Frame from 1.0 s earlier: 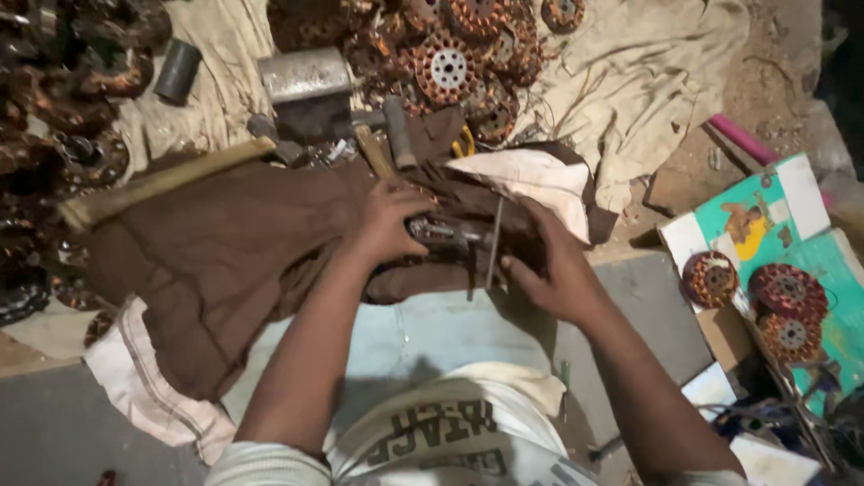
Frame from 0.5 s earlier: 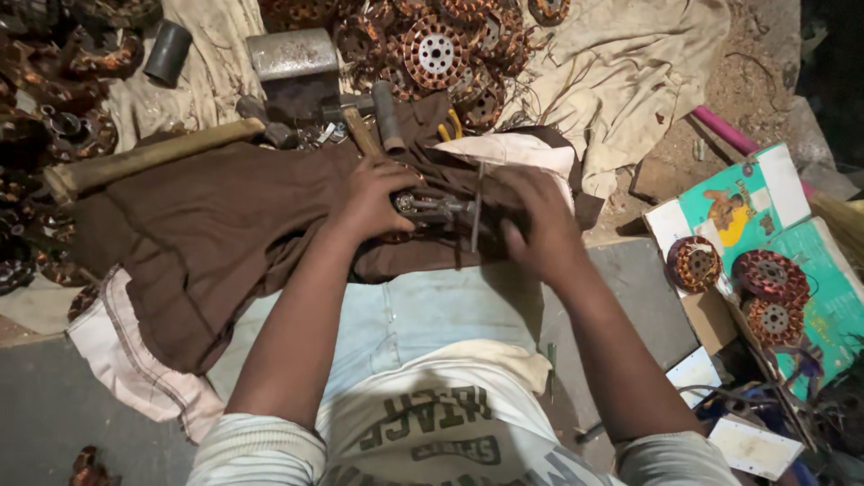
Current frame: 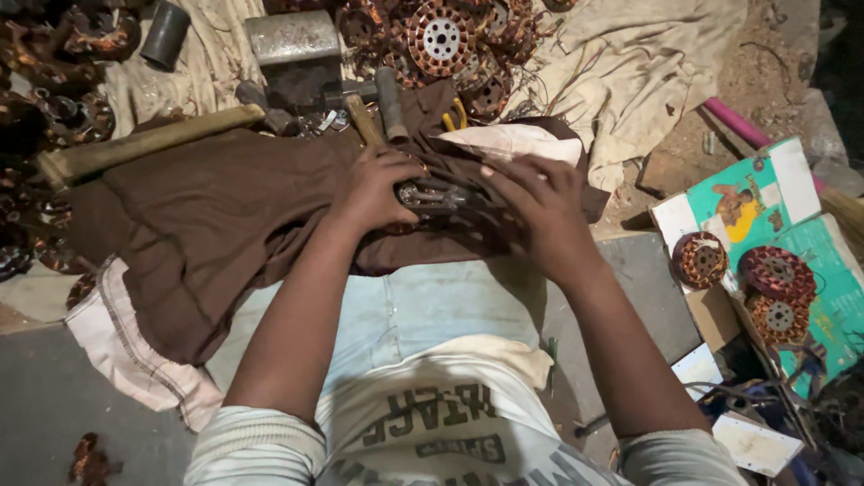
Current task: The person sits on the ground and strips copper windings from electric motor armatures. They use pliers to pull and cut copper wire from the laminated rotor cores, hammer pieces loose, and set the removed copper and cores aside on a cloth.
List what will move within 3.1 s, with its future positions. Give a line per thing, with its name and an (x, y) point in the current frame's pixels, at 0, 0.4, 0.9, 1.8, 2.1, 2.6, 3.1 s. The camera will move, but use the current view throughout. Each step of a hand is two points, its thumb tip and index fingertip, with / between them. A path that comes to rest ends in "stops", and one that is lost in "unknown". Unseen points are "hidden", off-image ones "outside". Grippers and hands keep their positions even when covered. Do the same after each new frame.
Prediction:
right hand: (495, 219)/(475, 167) (498, 182)/(535, 114) (504, 182)/(517, 143) (470, 225)/(462, 204) (482, 220)/(472, 197) (466, 231)/(480, 184) (477, 203)/(462, 179)

